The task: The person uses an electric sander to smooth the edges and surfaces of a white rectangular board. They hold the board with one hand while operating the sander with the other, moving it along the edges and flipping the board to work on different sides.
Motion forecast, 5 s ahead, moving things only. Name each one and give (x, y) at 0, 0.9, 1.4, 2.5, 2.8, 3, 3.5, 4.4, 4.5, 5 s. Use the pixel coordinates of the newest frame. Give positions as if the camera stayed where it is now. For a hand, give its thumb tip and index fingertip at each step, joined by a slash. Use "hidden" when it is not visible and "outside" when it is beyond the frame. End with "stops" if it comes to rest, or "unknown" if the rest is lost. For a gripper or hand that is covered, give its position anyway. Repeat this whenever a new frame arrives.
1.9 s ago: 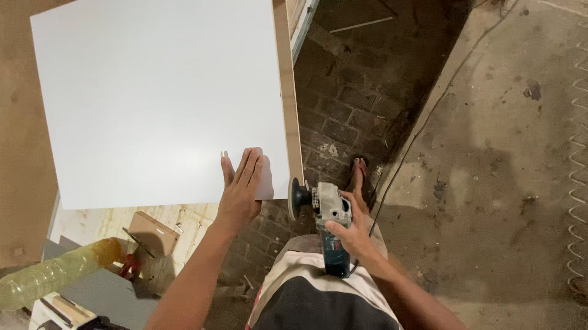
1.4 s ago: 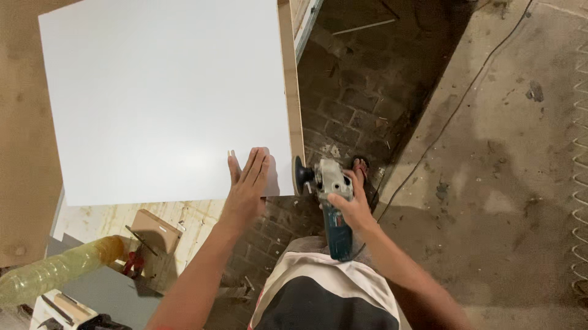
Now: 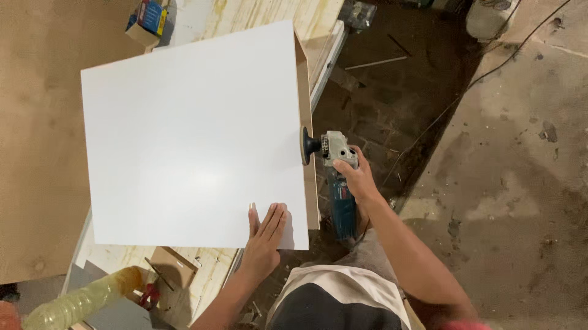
white laminated wooden box panel: (198, 147) (199, 151) (198, 156) (217, 147) (219, 146) (218, 147) (218, 150) (231, 132) (234, 135) (224, 159)
teal electric disc sander: (339, 176) (334, 139) (330, 99) (329, 74) (329, 75) (328, 70) (333, 113) (348, 270) (352, 277) (345, 220)
left hand: (264, 243)/(285, 218) (269, 256)/(285, 224) (284, 238)/(285, 227) (241, 43)/(243, 44) (242, 40)/(246, 48) (243, 40)/(245, 47) (243, 38)/(246, 43) (251, 25)/(257, 27) (268, 29)/(267, 27) (302, 87)/(292, 81)
right hand: (336, 166)/(343, 152) (331, 122)/(336, 114) (324, 71)/(333, 68) (318, 40)/(334, 49) (320, 43)/(334, 51) (316, 39)/(332, 45) (322, 85)/(338, 85) (346, 270)/(347, 245) (348, 281)/(350, 252) (342, 197)/(352, 201)

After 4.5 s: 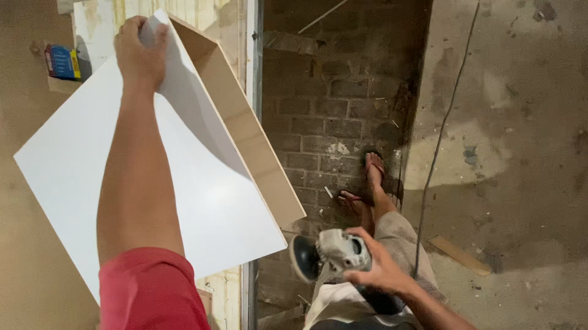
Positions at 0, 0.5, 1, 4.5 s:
white laminated wooden box panel: (173, 160) (155, 197) (148, 195) (150, 200)
teal electric disc sander: (351, 268) (329, 204) (304, 134) (322, 289)
left hand: (151, 29)/(149, 27) (211, 81)/(199, 78) (185, 95)/(176, 78) (191, 92)/(179, 84)
right hand: (345, 275)/(343, 238) (314, 182)/(334, 179) (295, 103)/(323, 113) (317, 268)/(330, 256)

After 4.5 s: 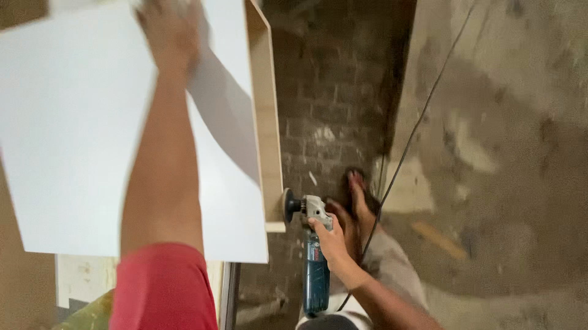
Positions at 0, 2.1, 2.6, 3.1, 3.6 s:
white laminated wooden box panel: (136, 133) (130, 153) outside outside outside
teal electric disc sander: (316, 246) (403, 32) (410, 42) (418, 53) (456, 72)
left hand: (197, 15)/(183, 7) (227, 239)/(227, 239) (55, 111)/(52, 138) outside outside
right hand: (313, 221)/(324, 215) (397, 9)/(401, 24) unknown

